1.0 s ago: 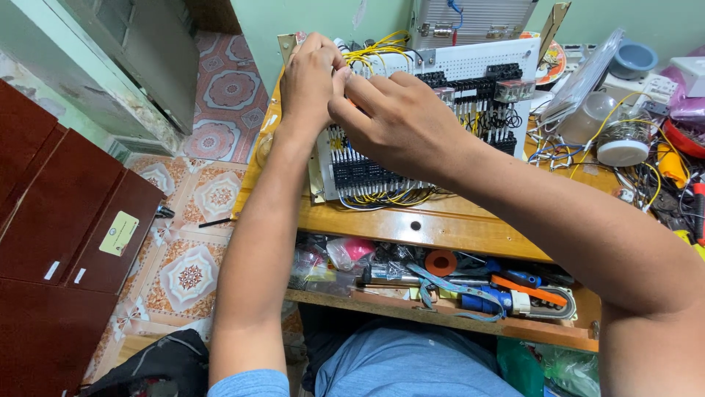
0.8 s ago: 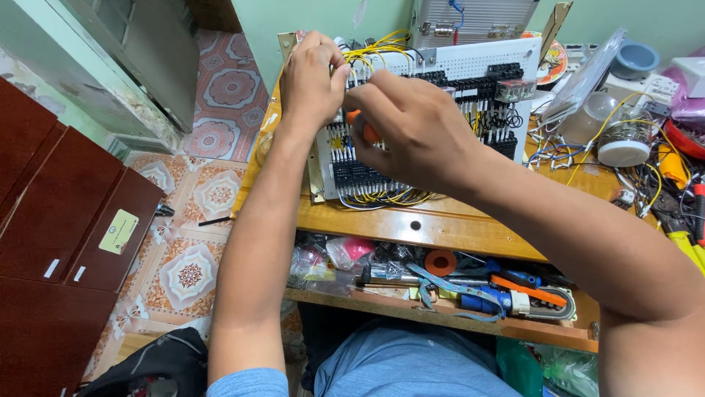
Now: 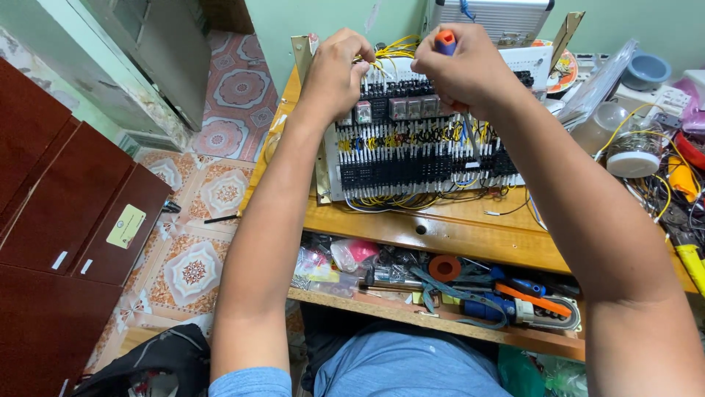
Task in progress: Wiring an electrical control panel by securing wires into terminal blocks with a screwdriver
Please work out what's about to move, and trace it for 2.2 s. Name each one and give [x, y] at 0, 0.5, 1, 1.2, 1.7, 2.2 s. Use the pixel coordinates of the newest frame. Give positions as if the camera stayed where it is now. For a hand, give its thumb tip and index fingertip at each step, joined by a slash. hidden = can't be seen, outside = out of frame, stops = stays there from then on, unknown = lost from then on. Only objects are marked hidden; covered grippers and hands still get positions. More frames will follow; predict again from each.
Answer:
orange and blue screwdriver: [447, 49] [408, 64] [390, 64] [393, 59] [391, 60] [443, 58]
yellow wire with white end sleeve: [374, 61] [373, 62] [368, 61] [368, 62] [374, 58] [390, 54]
right hand: [416, 63]/[422, 65] [398, 84]/[402, 87] [385, 85]/[390, 82] [388, 75]/[399, 77] [382, 79]/[398, 76] [412, 67]/[428, 71]

